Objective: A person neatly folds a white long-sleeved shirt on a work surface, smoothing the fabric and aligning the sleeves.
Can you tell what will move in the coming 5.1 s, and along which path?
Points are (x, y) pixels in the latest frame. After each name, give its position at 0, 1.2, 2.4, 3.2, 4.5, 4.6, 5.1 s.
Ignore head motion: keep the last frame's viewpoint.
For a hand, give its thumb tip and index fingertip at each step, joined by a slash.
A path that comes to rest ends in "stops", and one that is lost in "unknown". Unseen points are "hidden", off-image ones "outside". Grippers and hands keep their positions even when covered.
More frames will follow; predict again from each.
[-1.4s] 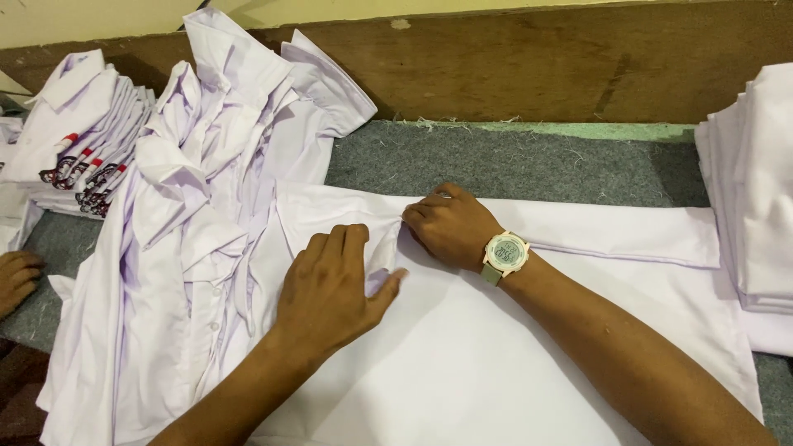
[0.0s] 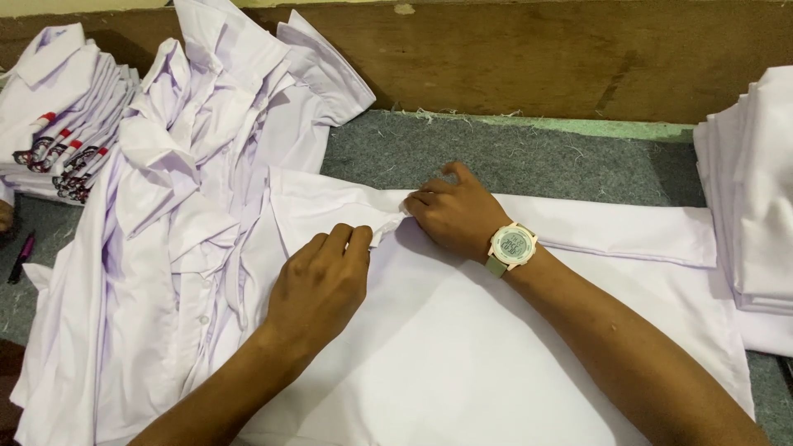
white shirt: (477, 322) (473, 325) (465, 331) (465, 328) (447, 322) (447, 325) (463, 325)
left hand: (356, 249)/(358, 249) (402, 215)/(406, 210) (375, 206)/(387, 206) (410, 269)/(411, 223) (277, 200)/(282, 170) (277, 202)/(283, 172) (341, 306)/(342, 257)
right hand: (418, 213)/(414, 209) (447, 213)/(448, 207) (704, 220)/(683, 211) (719, 264)/(700, 223) (689, 254)/(666, 212) (695, 259)/(670, 216) (599, 289)/(622, 243)

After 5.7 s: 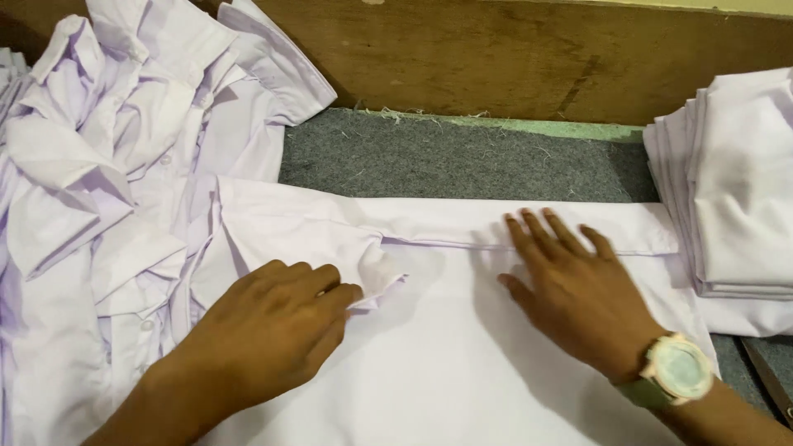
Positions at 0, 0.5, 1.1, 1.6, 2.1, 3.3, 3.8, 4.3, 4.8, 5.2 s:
left hand: (339, 321)/(351, 301) (245, 185)/(230, 211) (226, 189)/(224, 176) (234, 215)/(240, 192) (233, 227)/(243, 189) (238, 164)/(229, 142) (225, 180)/(234, 171) (223, 180)/(233, 174) (242, 206)/(238, 181) (240, 208)/(231, 187)
right hand: (505, 280)/(509, 218) (389, 320)/(363, 304) (349, 191)/(344, 193) (383, 112)/(405, 97) (300, 283)/(288, 221) (374, 216)/(363, 194) (337, 207)/(337, 197) (368, 149)/(369, 154) (483, 221)/(491, 187) (558, 195)/(553, 173)

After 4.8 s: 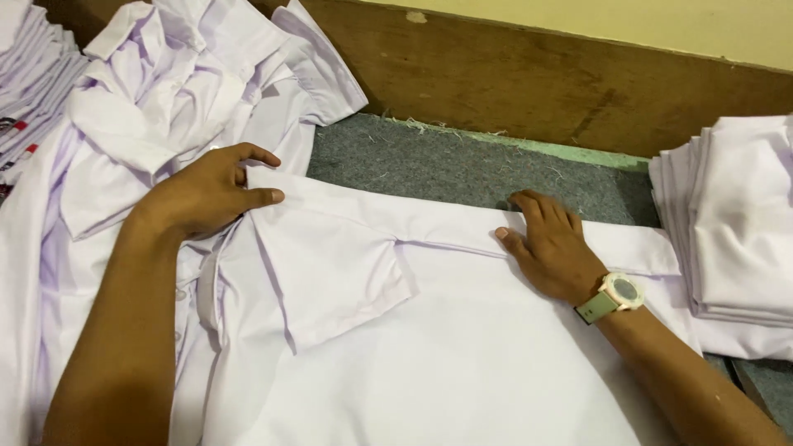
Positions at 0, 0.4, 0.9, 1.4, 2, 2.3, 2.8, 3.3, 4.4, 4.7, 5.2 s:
white shirt: (452, 328) (440, 331) (438, 330) (435, 331) (436, 332) (441, 325) (435, 323) (443, 325) (448, 327) (447, 327) (453, 339)
left hand: (279, 195)/(276, 172) (276, 197)/(268, 177) (277, 195)/(267, 176) (277, 195)/(267, 176) (415, 219)/(413, 161) (448, 237)/(463, 209) (418, 251)/(444, 216) (419, 255)/(461, 224) (417, 264)/(462, 231) (420, 216)/(426, 178) (285, 173)/(271, 185)
right hand: (502, 231)/(511, 201) (574, 214)/(568, 194) (598, 276)/(586, 244) (620, 259)/(638, 231) (680, 218)/(668, 231) (659, 229)/(653, 238) (645, 243)/(640, 242) (660, 269)/(657, 270) (575, 251)/(604, 223) (584, 249)/(622, 228) (461, 219)/(464, 178)

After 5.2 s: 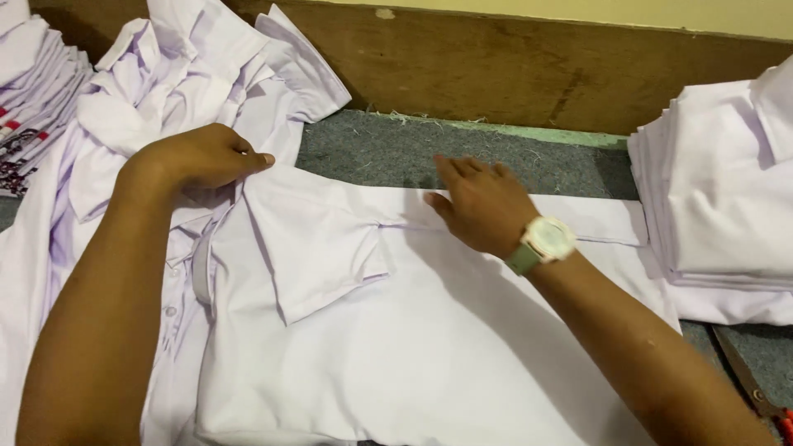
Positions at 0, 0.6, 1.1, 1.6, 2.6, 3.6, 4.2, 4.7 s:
white shirt: (434, 312) (437, 292) (441, 292) (441, 296) (422, 304) stops
left hand: (268, 161)/(259, 174) (251, 161)/(258, 168) (263, 194)/(266, 157) (246, 158)/(249, 140) (259, 190)/(258, 168) (259, 189)/(271, 182) (259, 193)/(272, 184) (256, 198)/(272, 184)
right hand: (435, 197)/(439, 159) (339, 166)/(361, 184) (334, 189)/(354, 170) (346, 172)/(368, 183) (495, 150)/(534, 182) (524, 244)/(508, 198) (606, 219)/(588, 187) (615, 229)/(595, 192)

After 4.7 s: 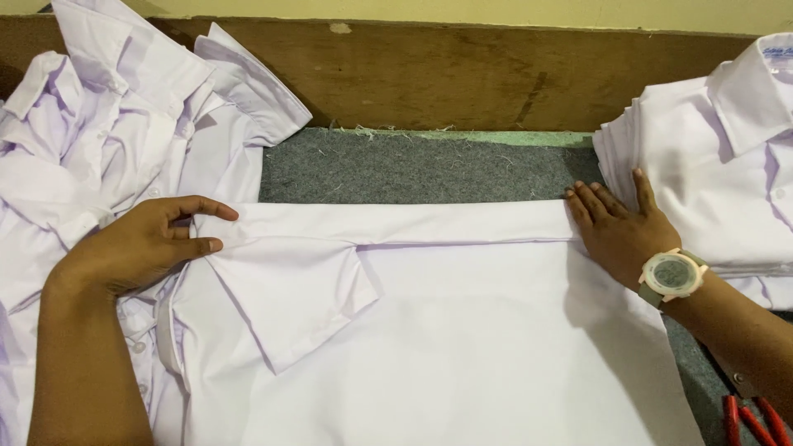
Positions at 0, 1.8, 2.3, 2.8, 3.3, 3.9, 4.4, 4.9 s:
white shirt: (411, 332) (446, 324) (453, 330) (451, 327) stops
left hand: (219, 245)/(236, 226) outside unknown

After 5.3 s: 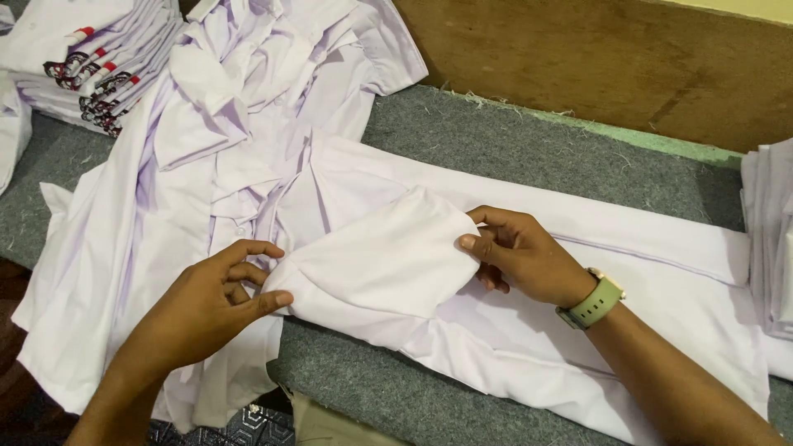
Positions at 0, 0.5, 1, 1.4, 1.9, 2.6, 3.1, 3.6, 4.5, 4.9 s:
left hand: (287, 298)/(282, 262) (270, 307)/(268, 280) (254, 281)/(261, 281) (265, 276)/(265, 290) (264, 288)/(261, 300) (252, 299)/(244, 318) (368, 184)/(341, 180) (344, 262)/(314, 241) (315, 250)/(281, 225) (278, 264)/(252, 260)
right hand: (460, 241)/(459, 247) (468, 237)/(466, 244) (468, 239)/(469, 245) (473, 229)/(472, 233) (459, 216)/(452, 230) (399, 196)/(411, 197) (428, 195)/(427, 175) (482, 346)/(490, 312) (481, 355)/(507, 347) (627, 441)/(654, 423)

